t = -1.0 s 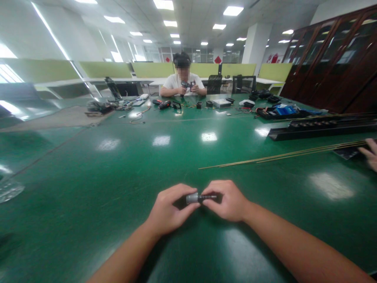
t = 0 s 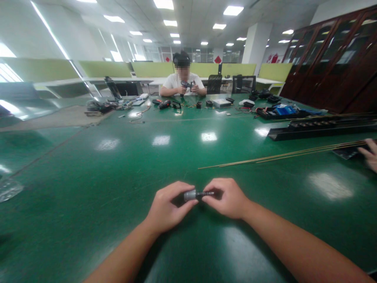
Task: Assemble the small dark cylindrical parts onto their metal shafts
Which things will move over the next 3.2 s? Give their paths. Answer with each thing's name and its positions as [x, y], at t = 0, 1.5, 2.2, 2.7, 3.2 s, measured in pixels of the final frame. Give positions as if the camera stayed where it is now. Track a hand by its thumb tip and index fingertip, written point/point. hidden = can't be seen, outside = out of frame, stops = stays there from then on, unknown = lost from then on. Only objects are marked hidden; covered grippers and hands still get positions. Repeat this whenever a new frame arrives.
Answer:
dark and silver cylindrical part with shaft: [190, 195] [181, 181] hidden hidden outside
left hand: [195, 201]/[195, 191] [186, 185]/[184, 171] unknown
right hand: [204, 199]/[204, 197] [206, 196]/[207, 196] [203, 208]/[206, 206] [203, 214]/[204, 210] [203, 215]/[204, 211]

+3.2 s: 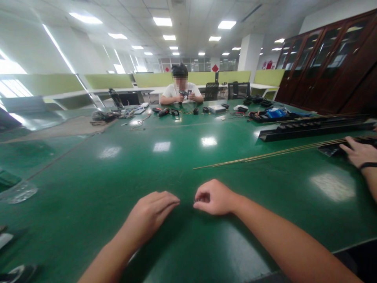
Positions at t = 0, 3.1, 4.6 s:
right hand: [195, 208]/[197, 205] [197, 208]/[200, 205] [198, 201]/[195, 190]

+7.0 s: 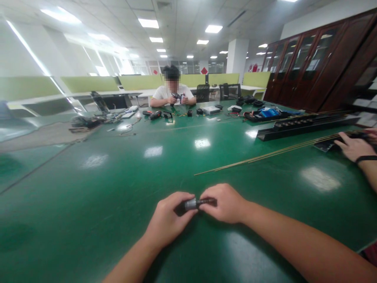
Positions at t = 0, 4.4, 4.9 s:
right hand: [201, 208]/[200, 204] [203, 225]/[201, 216] [204, 226]/[201, 216]

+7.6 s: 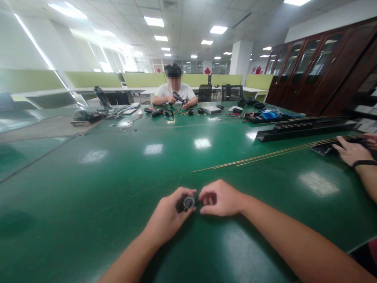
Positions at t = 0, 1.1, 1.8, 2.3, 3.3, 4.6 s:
right hand: [201, 215]/[199, 205] [202, 206]/[199, 201] [200, 207]/[200, 205] [201, 207]/[201, 202] [201, 206]/[200, 204] [203, 198]/[203, 196]

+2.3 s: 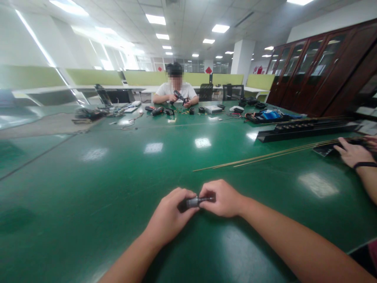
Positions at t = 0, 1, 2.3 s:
dark and silver cylindrical part with shaft: [192, 203] [192, 201] [186, 197]
left hand: [195, 207]/[195, 200] [195, 206]/[195, 199] [189, 202]/[189, 193]
right hand: [202, 206]/[201, 201] [202, 205]/[201, 203] [204, 197]/[203, 195]

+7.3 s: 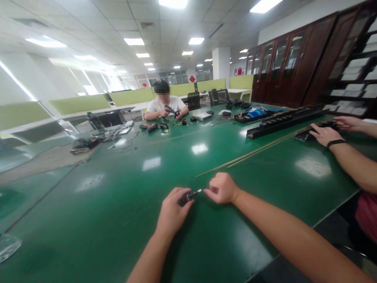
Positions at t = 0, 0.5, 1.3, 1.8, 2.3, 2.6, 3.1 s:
dark and silver cylindrical part with shaft: [187, 197] [187, 199] [190, 200] [192, 203] stops
left hand: [191, 199]/[191, 192] [190, 202]/[190, 195] [193, 204]/[193, 198] [195, 205]/[195, 199] stops
right hand: [205, 192]/[213, 194] [201, 207]/[198, 192] [204, 208]/[194, 194] [205, 204]/[198, 196] [202, 206]/[198, 202] stops

